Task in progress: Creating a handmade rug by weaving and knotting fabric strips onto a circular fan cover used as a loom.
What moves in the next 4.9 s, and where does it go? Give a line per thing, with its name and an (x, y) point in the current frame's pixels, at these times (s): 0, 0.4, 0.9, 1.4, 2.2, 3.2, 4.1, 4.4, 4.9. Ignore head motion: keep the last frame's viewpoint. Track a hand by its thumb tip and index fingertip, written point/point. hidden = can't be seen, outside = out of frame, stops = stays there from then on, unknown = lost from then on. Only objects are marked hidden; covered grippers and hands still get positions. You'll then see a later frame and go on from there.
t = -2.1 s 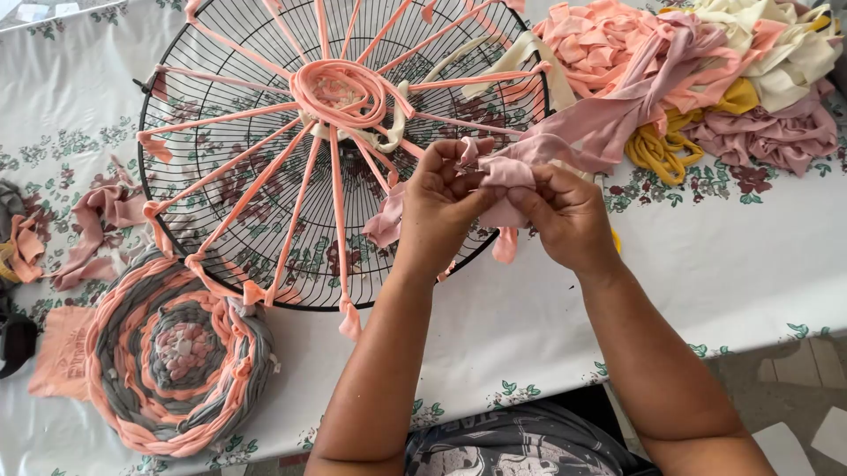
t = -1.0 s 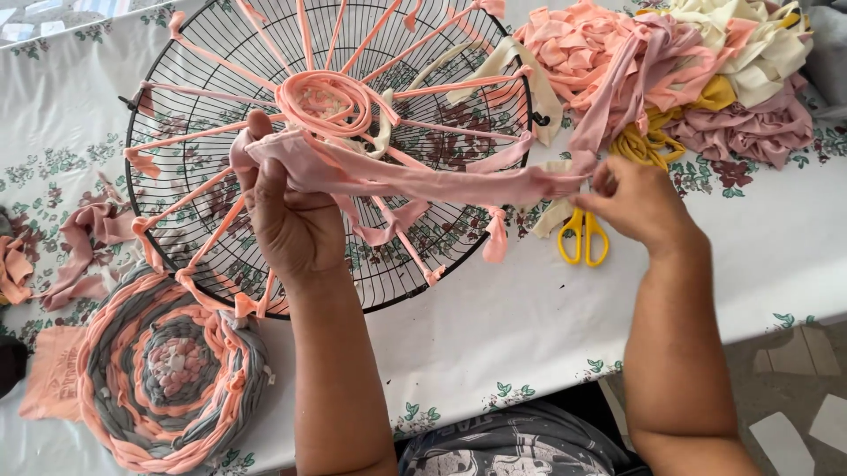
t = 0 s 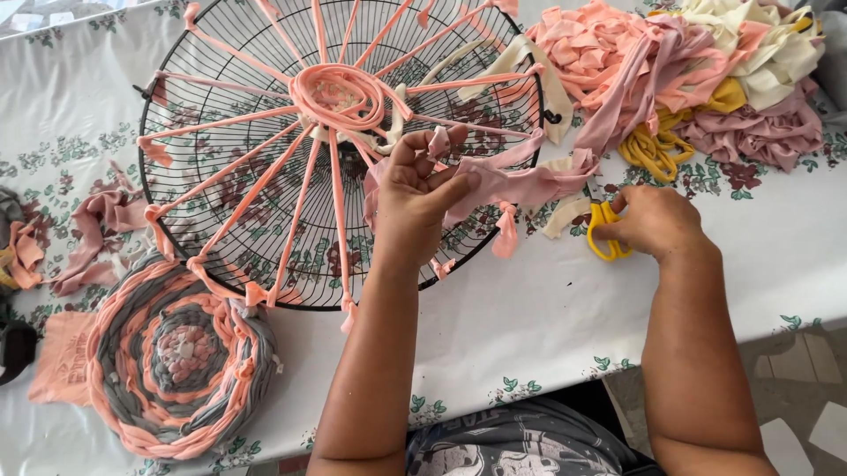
yellow-handled scissors: (600, 219) (615, 181) (526, 237) (532, 234) (530, 236) (528, 246) (527, 243) (520, 244) (528, 249)
left hand: (466, 180)/(440, 143) (433, 168)/(406, 132) (458, 187)/(436, 143) (478, 197)/(448, 146) (469, 192)/(436, 144) (485, 210)/(458, 156) (468, 213)/(450, 158) (481, 226)/(471, 174) (475, 232)/(467, 178)
right hand: (598, 237)/(620, 220) (636, 200)/(631, 168) (573, 288)/(524, 239) (553, 283)/(514, 234) (550, 283)/(522, 240) (546, 291)/(522, 250) (537, 294)/(518, 254) stops

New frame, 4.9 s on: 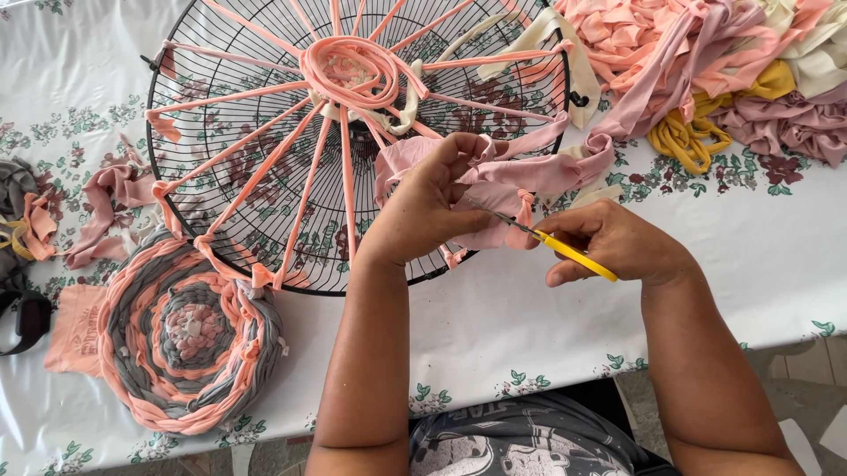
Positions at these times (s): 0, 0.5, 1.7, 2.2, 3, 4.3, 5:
yellow-handled scissors: (545, 238) (547, 234) (542, 213) (541, 213) (542, 228) (592, 159) (643, 146)
dusty pink fabric strip: (500, 182) (505, 182) (509, 186) (507, 186) (508, 184) (499, 175) (555, 181)
left hand: (489, 217)/(483, 160) (498, 219)/(494, 163) (504, 196)/(496, 159) (490, 201)/(485, 159) (496, 214)/(504, 174) (453, 160)/(451, 158) (544, 183)/(537, 176)
right hand: (551, 288)/(529, 242) (556, 283)/(536, 247) (539, 267)/(530, 212) (537, 258)/(537, 206) (546, 278)/(532, 233) (563, 172)/(585, 142) (579, 169)/(611, 149)

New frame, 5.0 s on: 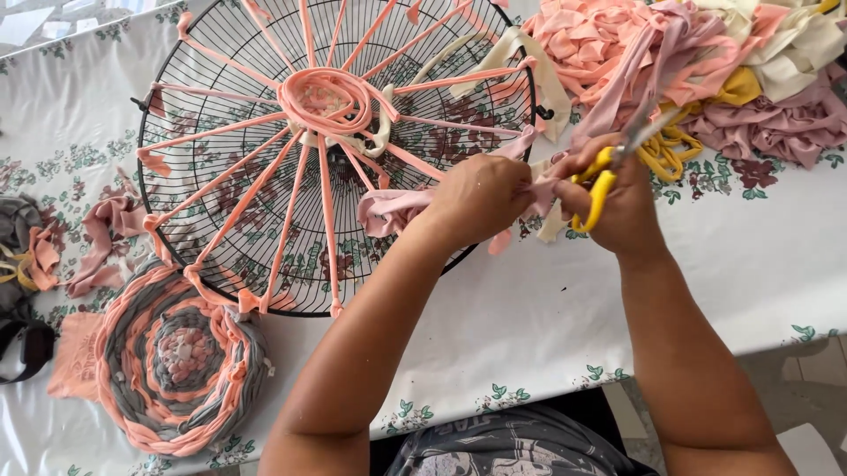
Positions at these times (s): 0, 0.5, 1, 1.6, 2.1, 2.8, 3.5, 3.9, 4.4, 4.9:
yellow-handled scissors: (614, 159) (641, 155) (622, 173) (568, 218) (539, 215) (540, 212) (536, 214) (537, 213) (531, 216) (526, 219)
dusty pink fabric strip: (532, 196) (447, 156) (522, 196) (488, 179) (496, 189) (492, 198) (496, 197) (494, 198) (494, 204) (494, 216)
left hand: (521, 198)/(515, 191) (296, 56)/(309, 64) (522, 198)/(537, 158) (473, 131)/(472, 132) (499, 132)/(504, 131) (502, 176)/(509, 157) (500, 157)/(513, 154) (492, 159)/(512, 150) (499, 172)/(503, 178) (498, 186)/(497, 198)
right hand: (554, 182)/(583, 162) (567, 185)/(579, 154) (560, 206)/(564, 164) (544, 250)/(547, 215) (540, 253)/(521, 229) (542, 255)/(528, 226) (533, 261)/(524, 225) (539, 254)/(534, 237) (532, 255)/(526, 243) (526, 255)/(525, 247)

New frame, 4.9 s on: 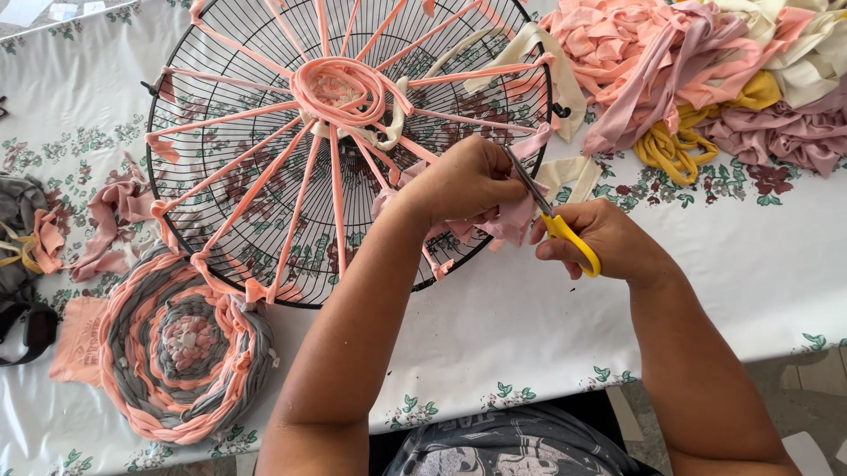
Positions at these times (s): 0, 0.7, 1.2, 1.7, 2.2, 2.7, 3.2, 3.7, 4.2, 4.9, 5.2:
yellow-handled scissors: (552, 219) (594, 184) stops
dusty pink fabric strip: (510, 216) (506, 214) (517, 215) (519, 229) (535, 224) (520, 235) (499, 192) (509, 209) (505, 223) (551, 231) (542, 229)
left hand: (514, 185)/(513, 198) (500, 163)/(504, 138) (502, 202)/(509, 189) (508, 215)/(521, 215) (507, 193)/(517, 197) (520, 204)/(532, 209) (428, 173)/(436, 183) (482, 201)/(486, 209) (476, 200)/(493, 205) (537, 243)/(545, 225) (533, 225)/(537, 225)
right hand: (539, 257)/(537, 248) (590, 213)/(597, 197) (609, 211)/(630, 174) (542, 231)/(542, 227) (567, 223)/(559, 200) (551, 227)/(541, 169) (583, 198)/(581, 172) (551, 200)/(554, 175) (542, 245)/(542, 236) (561, 243)/(572, 207) (561, 246)/(560, 238)

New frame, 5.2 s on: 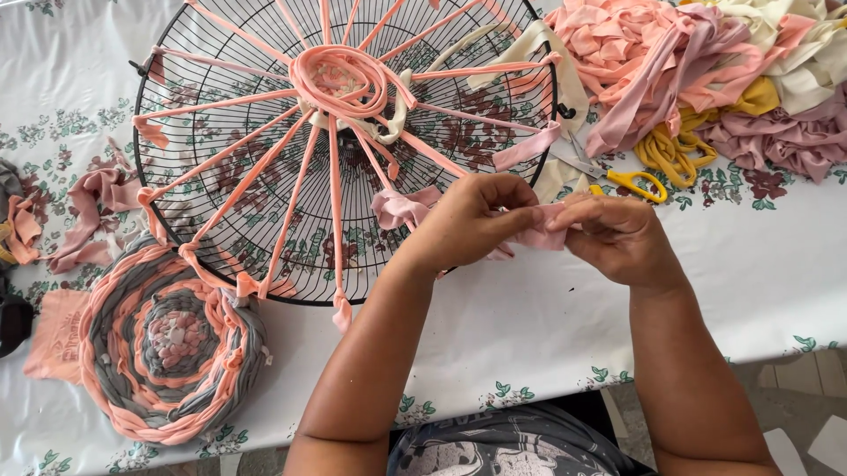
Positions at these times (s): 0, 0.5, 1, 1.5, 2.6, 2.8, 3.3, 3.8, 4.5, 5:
yellow-handled scissors: (610, 175) (610, 175) (610, 175) (610, 175) (626, 157) (540, 195) (536, 180) (531, 181) (529, 188) (528, 190)
dusty pink fabric strip: (540, 225) (545, 219) (547, 223) (542, 223) (501, 205) (493, 208) (496, 211) stops
left hand: (532, 219)/(535, 220) (535, 216)/(547, 209) (542, 221)/(543, 220) (538, 216)/(542, 210) (494, 151)/(497, 155) (491, 142)/(487, 145) (491, 145)/(495, 149) (490, 147)/(497, 153) (488, 145)/(493, 155) (496, 153)/(497, 160)
right hand: (557, 242)/(557, 233) (560, 214)/(565, 217) (565, 209)/(572, 185) (575, 194)/(580, 162) (620, 192)/(629, 159) (520, 239)/(542, 175) (526, 224)/(544, 167) (524, 224)/(540, 169) stops

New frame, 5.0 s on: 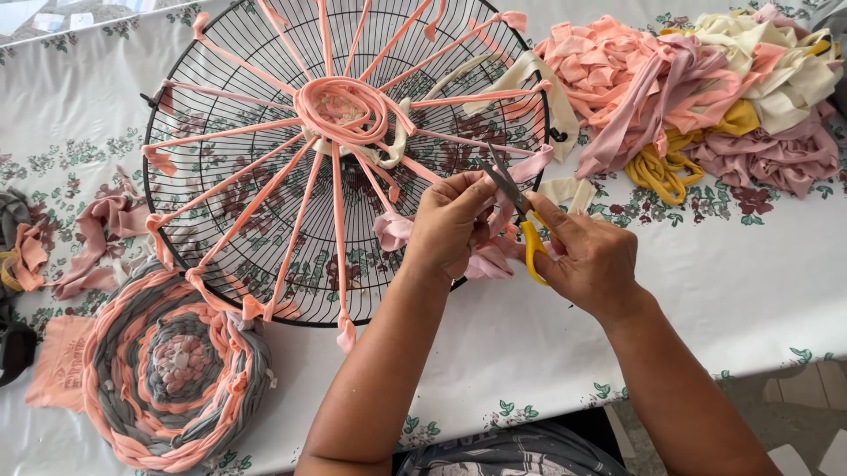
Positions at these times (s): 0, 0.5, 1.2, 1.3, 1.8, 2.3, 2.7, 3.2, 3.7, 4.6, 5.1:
yellow-handled scissors: (525, 214) (602, 177) (574, 165) stops
dusty pink fabric strip: (496, 235) (501, 227) (530, 229) (530, 229) (534, 230) (516, 226) (530, 233) (537, 230) (538, 235) (538, 226) (537, 227)
left hand: (493, 178)/(495, 184) (491, 177)/(489, 182) (530, 210)/(534, 217) (527, 210)/(531, 214) (536, 214)/(540, 216) (496, 213)/(510, 184) (515, 225)/(529, 160) (536, 237)/(532, 222) (537, 237)/(539, 233) (548, 218)/(542, 215) (549, 212)/(542, 213)
right hand: (524, 246)/(533, 196) (597, 207)/(622, 176) (553, 222)/(546, 216) (548, 222)/(542, 215) (557, 227)/(550, 221) (585, 200)/(579, 197) (562, 226)/(558, 221) (566, 227)/(565, 227) (564, 233)/(563, 232) (561, 228)/(557, 228) (566, 237)/(571, 235)

